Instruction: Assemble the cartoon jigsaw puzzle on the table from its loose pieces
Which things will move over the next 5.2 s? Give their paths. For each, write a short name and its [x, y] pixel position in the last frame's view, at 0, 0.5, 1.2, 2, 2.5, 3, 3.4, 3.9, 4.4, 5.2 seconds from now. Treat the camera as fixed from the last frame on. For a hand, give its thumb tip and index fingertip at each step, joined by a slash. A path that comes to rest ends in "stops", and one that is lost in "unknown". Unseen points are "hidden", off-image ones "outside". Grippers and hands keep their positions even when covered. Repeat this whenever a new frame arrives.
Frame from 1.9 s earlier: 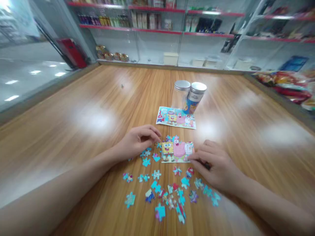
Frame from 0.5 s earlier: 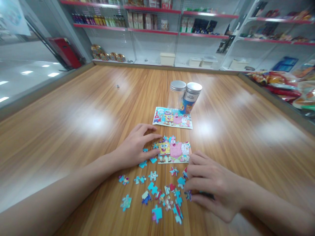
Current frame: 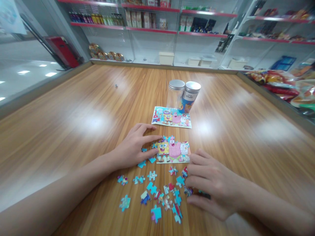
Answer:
purple patterned puzzle piece: [188, 191] [187, 187] [188, 190] [185, 176] [163, 142] stops
left hand: [158, 151]/[163, 138] [157, 150]/[163, 138] [158, 151]/[163, 141] [172, 197]/[186, 191] [159, 143]/[165, 143] [158, 144]/[166, 141] [158, 146]/[167, 142] [156, 145]/[164, 139] stops
right hand: [190, 199]/[190, 194] [189, 192]/[188, 189] [193, 191]/[189, 190] [190, 175]/[191, 182] [189, 172]/[190, 176] [189, 164]/[182, 160] [189, 162]/[182, 159] [190, 161]/[183, 159] [190, 161]/[183, 158] [197, 148]/[194, 150]

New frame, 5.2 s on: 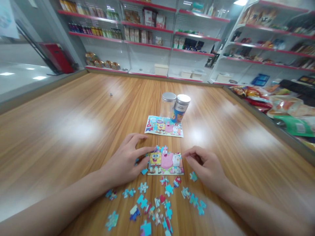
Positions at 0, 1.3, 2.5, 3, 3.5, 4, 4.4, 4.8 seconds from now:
small blue and purple puzzle piece: [117, 171] [117, 171] [117, 171] [117, 171] [117, 171] [114, 163] [135, 142] [136, 143]
left hand: [147, 156]/[156, 149] [132, 133]/[136, 135] [148, 185]/[158, 184] [132, 133]/[135, 136] [130, 129]/[133, 131] [117, 174]/[120, 164] [138, 145]/[137, 142] [137, 146]/[138, 142]
right hand: [188, 156]/[184, 159] [183, 168]/[178, 166] stops

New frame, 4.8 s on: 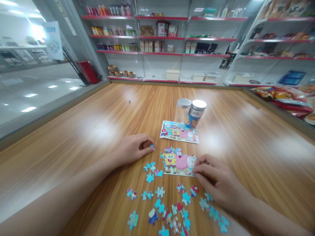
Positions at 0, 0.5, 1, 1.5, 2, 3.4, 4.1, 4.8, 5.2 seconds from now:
small blue and purple puzzle piece: [153, 147] [154, 149] [158, 151] [161, 151] [161, 151] [164, 149] stops
left hand: [153, 149]/[153, 145] [154, 151]/[155, 148] [157, 154]/[158, 152] [160, 153]/[159, 149] [158, 152]/[161, 151] [153, 155]/[166, 152] [152, 157]/[168, 151] stops

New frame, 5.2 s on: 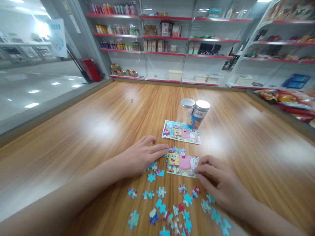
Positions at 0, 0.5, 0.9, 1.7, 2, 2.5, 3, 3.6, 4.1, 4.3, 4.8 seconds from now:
left hand: [153, 157]/[170, 151] [153, 158]/[170, 145] [153, 159]/[169, 154] [153, 160]/[171, 153] [154, 161]/[172, 152] [157, 167]/[175, 157] [160, 177]/[175, 165] [160, 176]/[175, 166] [161, 179]/[177, 167] [162, 179]/[177, 168] [163, 176]/[178, 167]

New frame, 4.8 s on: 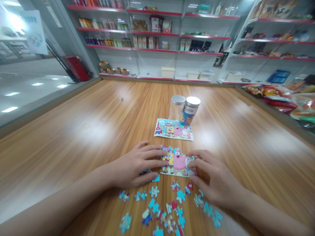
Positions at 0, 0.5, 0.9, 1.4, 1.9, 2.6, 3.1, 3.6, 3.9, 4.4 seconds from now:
turquoise puzzle piece with pink corner: [157, 178] [157, 178] [157, 178] [157, 178] [157, 178] [161, 180] [162, 181] [162, 181] [162, 181] [164, 185]
left hand: [156, 175]/[171, 165] [154, 173]/[170, 165] [155, 179]/[170, 166] [155, 175]/[170, 167] [151, 170]/[153, 173] [155, 181]/[161, 182] [155, 168]/[158, 170] [155, 177]/[164, 176] [156, 179]/[165, 177] [156, 187]/[165, 187]
right hand: [195, 175]/[190, 170] [195, 175]/[190, 170] [195, 175]/[190, 170] [195, 175]/[190, 170] [196, 177]/[195, 181] [193, 190]/[191, 194] [194, 196]/[189, 201] [193, 195]/[188, 200] [194, 195]/[188, 200] [193, 200]/[185, 202]

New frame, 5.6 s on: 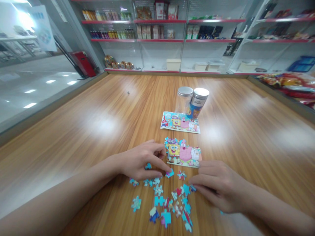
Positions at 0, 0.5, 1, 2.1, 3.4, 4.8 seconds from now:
turquoise patterned puzzle piece: [148, 166] [148, 166] [148, 166] [148, 166] [153, 157] [162, 155]
left hand: [162, 178]/[170, 174] [162, 177]/[171, 174] [162, 175]/[171, 173] [156, 158]/[161, 160] [151, 163]/[154, 157] [159, 156]/[160, 154]
right hand: [198, 185]/[191, 187] [198, 183]/[192, 184] [199, 180]/[193, 182] [217, 187]/[213, 186] [205, 170]/[221, 170] [200, 159]/[212, 166]

